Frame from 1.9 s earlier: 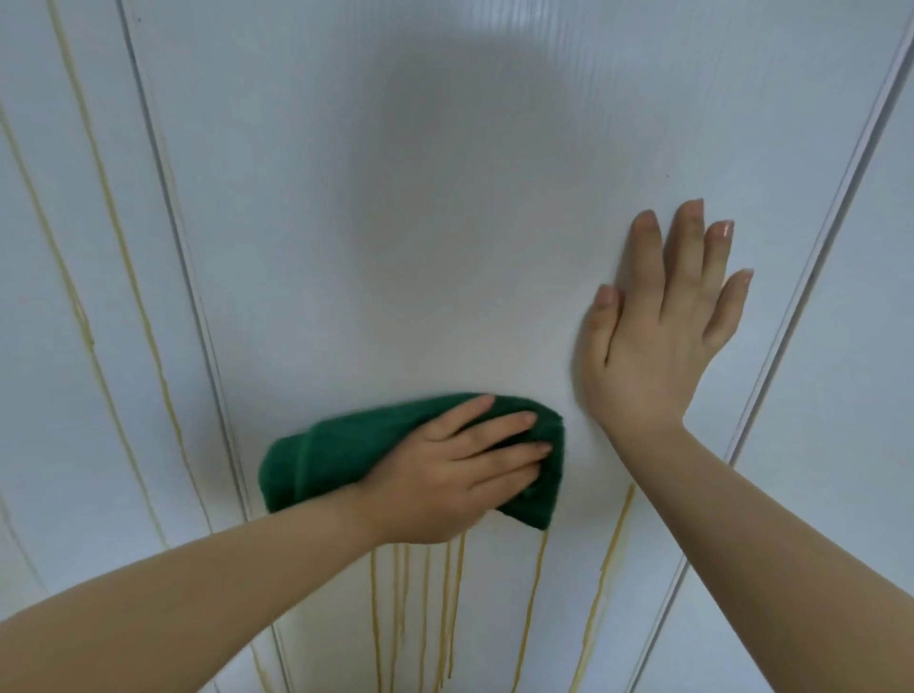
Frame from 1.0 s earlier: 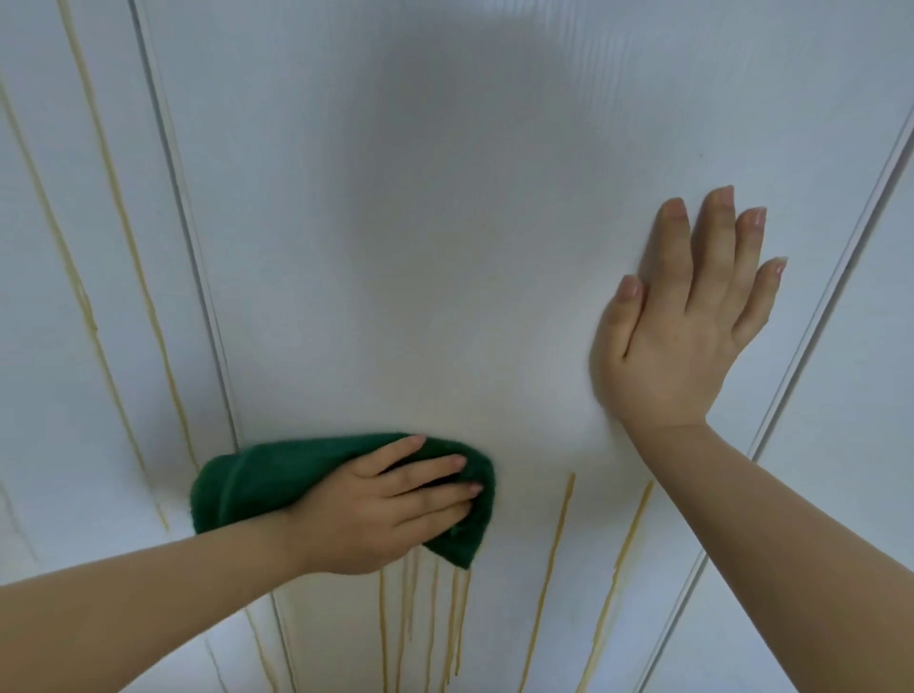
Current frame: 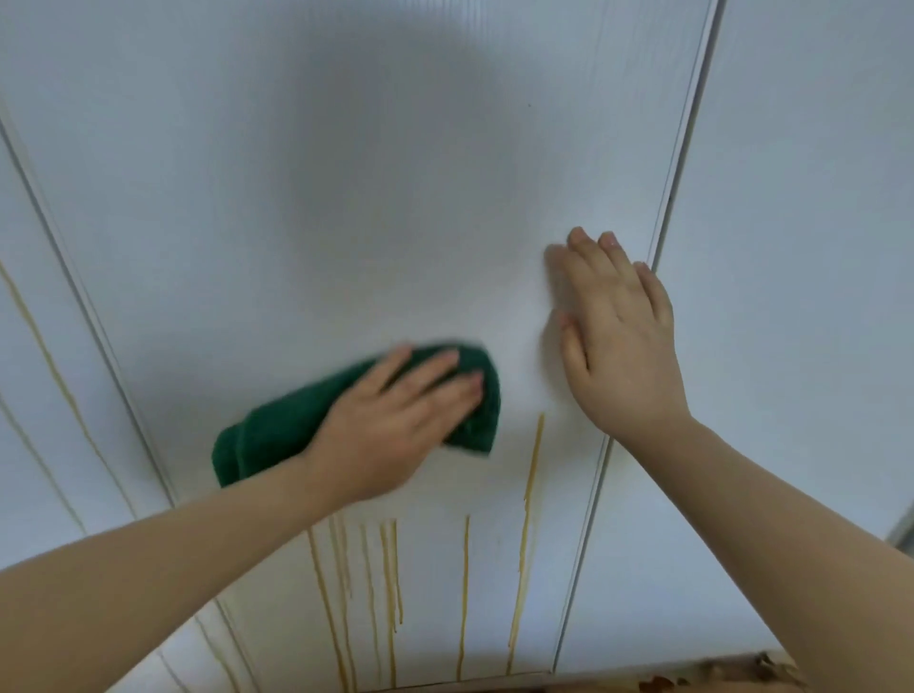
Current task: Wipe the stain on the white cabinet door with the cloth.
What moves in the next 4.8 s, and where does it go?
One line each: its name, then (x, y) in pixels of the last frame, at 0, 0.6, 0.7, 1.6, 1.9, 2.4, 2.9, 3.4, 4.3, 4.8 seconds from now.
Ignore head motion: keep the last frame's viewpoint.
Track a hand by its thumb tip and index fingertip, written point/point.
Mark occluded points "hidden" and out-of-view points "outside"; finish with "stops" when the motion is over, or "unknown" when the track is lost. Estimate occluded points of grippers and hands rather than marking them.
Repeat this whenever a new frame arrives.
green cloth: (343, 400) (395, 336) (445, 407) (445, 369) (435, 517) (418, 521) (291, 537) (269, 535) (280, 579) (313, 584)
left hand: (429, 398)/(465, 370) (477, 316)/(501, 270) (527, 402)/(552, 372) (519, 355)/(549, 315) (514, 524)/(526, 506) (485, 536)/(509, 513) (372, 557)/(386, 536) (350, 544)/(380, 523) (364, 582)/(380, 569) (395, 588)/(394, 578)
right hand: (581, 309)/(563, 244) (628, 349)/(614, 265) (623, 338)/(609, 262) (610, 334)/(602, 268) (624, 345)/(604, 267) (601, 330)/(611, 269) (520, 336)/(591, 303) (508, 364)/(571, 332) (470, 395)/(534, 361) (470, 397)/(534, 362)

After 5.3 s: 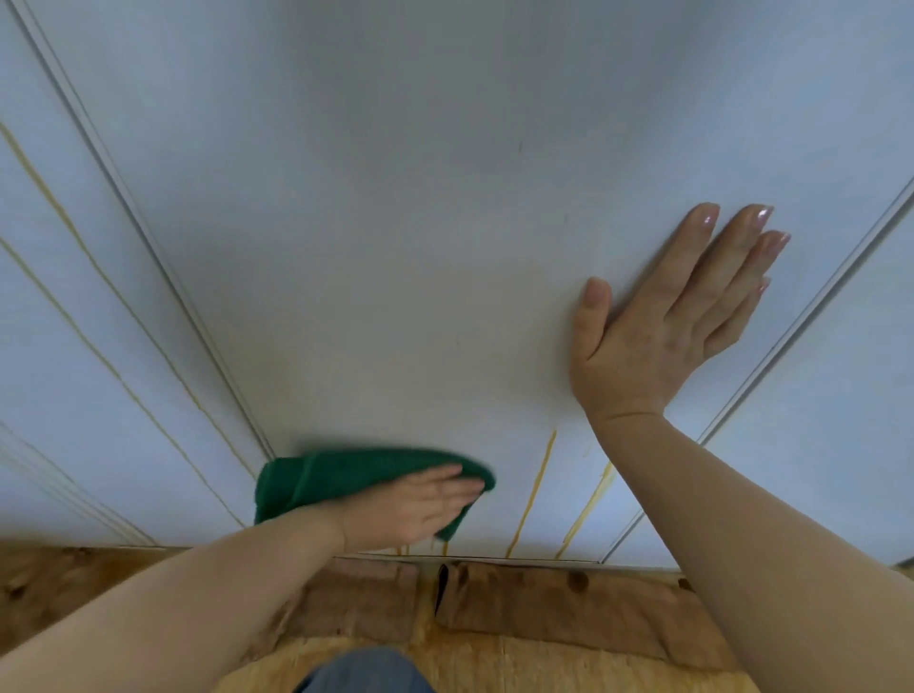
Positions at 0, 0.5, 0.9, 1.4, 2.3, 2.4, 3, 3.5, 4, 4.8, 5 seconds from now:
green cloth: (360, 474) (426, 573) (480, 572) (508, 460) (628, 468) (664, 426) (601, 476) (553, 499) (555, 523) (543, 550) (528, 584)
left hand: (439, 484)/(445, 486) (437, 497)/(480, 459) (485, 483)/(491, 448) (435, 441)/(470, 380) (407, 431)/(460, 351) (408, 430)/(464, 350) (439, 449)/(463, 353) (444, 445)/(464, 353) (447, 444)/(464, 352) (452, 447)/(460, 341) (452, 448)/(460, 344)
right hand: (618, 265)/(718, 217) (613, 384)/(614, 343) (520, 549)/(500, 544) (540, 434)/(530, 419) (642, 410)/(664, 426) (629, 447)/(645, 435) (608, 558)/(599, 525) (536, 496)/(544, 498) (542, 528)/(540, 521) (530, 560)/(529, 556) (532, 566)/(533, 551)

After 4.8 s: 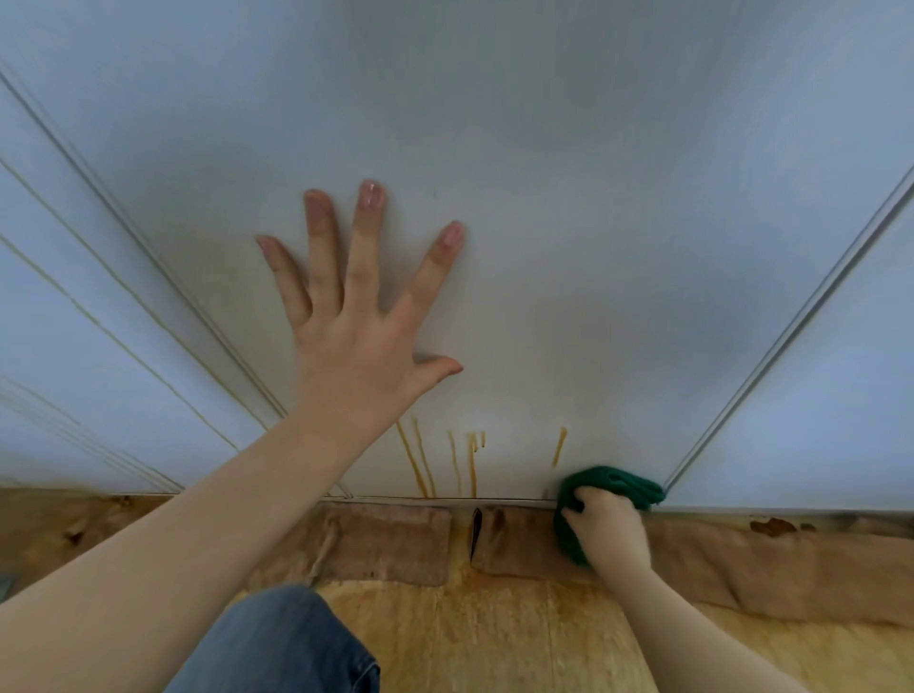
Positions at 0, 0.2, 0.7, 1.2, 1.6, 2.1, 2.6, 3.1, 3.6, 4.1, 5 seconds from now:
green cloth: (586, 489) (570, 526) (552, 525) (515, 520) (490, 475) (465, 446) (449, 473) (437, 480) (468, 514) (439, 521) (362, 490)
left hand: (460, 362)/(444, 200) (459, 362)/(444, 204) (453, 362)/(442, 203) (457, 359)/(441, 202) (451, 362)/(443, 208) (449, 361)/(443, 210) (386, 366)/(317, 217) (340, 401)/(300, 301) (366, 409)/(303, 298) (367, 406)/(297, 297) (308, 416)/(291, 342)
right hand: (570, 499)/(569, 496) (573, 506)/(575, 491) (564, 509)/(565, 490) (525, 505)/(524, 492) (508, 455)/(508, 445) (490, 421)/(492, 423) (457, 447)/(464, 460) (437, 467)/(443, 471) (466, 504)/(468, 494) (441, 505)/(444, 505) (370, 476)/(377, 488)

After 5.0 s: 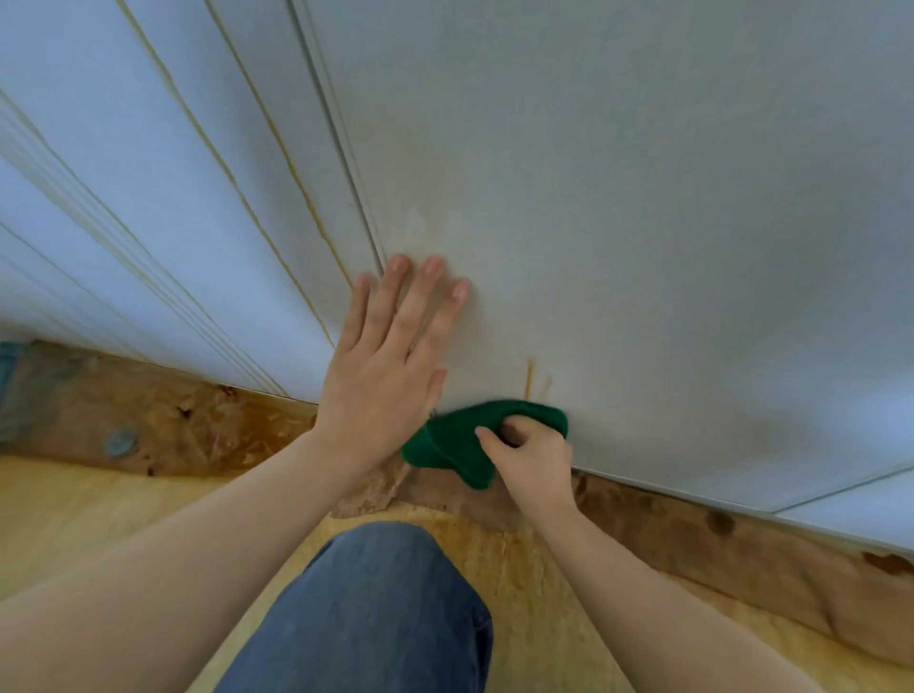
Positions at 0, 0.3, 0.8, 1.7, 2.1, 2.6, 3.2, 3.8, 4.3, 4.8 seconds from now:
green cloth: (471, 436) (502, 452) (503, 442) (367, 291) (316, 180) (218, 65) (428, 410) (488, 450) (684, 493) (781, 458)
left hand: (439, 354)/(458, 274) (418, 344)/(440, 276) (380, 366)/(400, 285) (258, 290)/(240, 169) (195, 220)/(149, 51) (187, 214)/(123, 56) (385, 408)/(398, 395) (482, 457)/(496, 457) (666, 493)/(680, 495) (716, 457)/(741, 446)
right hand: (481, 424)/(486, 436) (513, 431)/(522, 462) (521, 411)/(528, 434) (374, 227)/(387, 249) (324, 110)/(340, 134) outside (416, 399)/(416, 409) (485, 456)/(484, 457) (694, 496)/(703, 499) (876, 441)/(850, 446)

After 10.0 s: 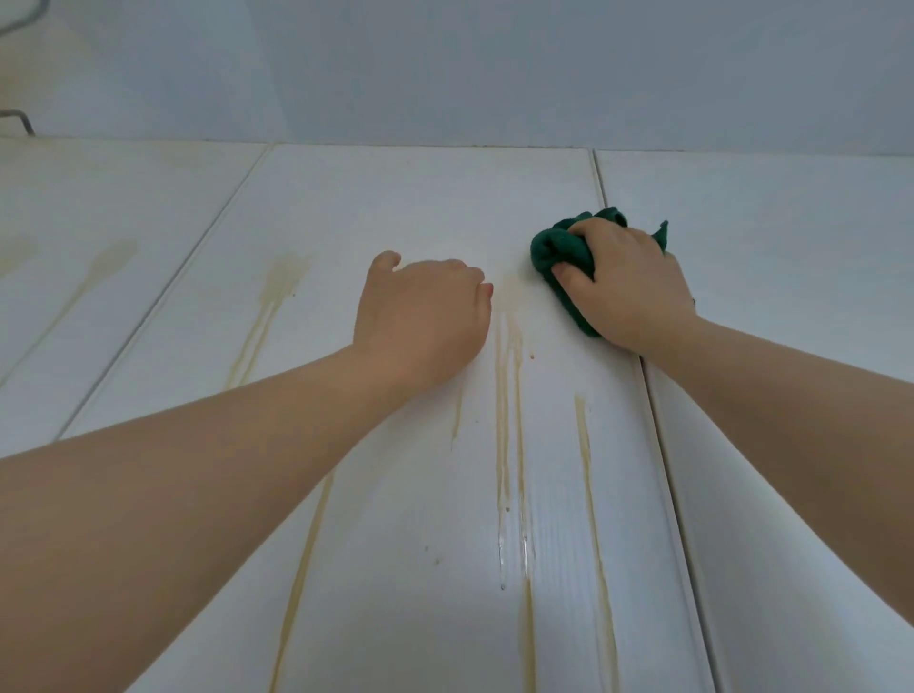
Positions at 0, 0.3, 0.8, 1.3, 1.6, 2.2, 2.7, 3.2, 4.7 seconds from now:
green cloth: (574, 257) (565, 186) (561, 183) (552, 221) (549, 260) (468, 305) (412, 293) (427, 276) (267, 278)
left hand: (475, 272)/(460, 309) (490, 217)/(472, 249) (460, 206)/(456, 232) (423, 216)/(418, 220) (405, 248)/(406, 209) (317, 285)/(325, 229) (216, 302)/(232, 255) (207, 319)/(238, 284) (185, 337)/(178, 276)
right hand: (558, 254)/(565, 235) (555, 180)/(572, 170) (550, 183)/(550, 164) (542, 221)/(541, 212) (542, 265)/(529, 239) (439, 320)/(452, 281) (390, 297)/(401, 267) (405, 286)/(416, 247) (240, 283)/(242, 249)

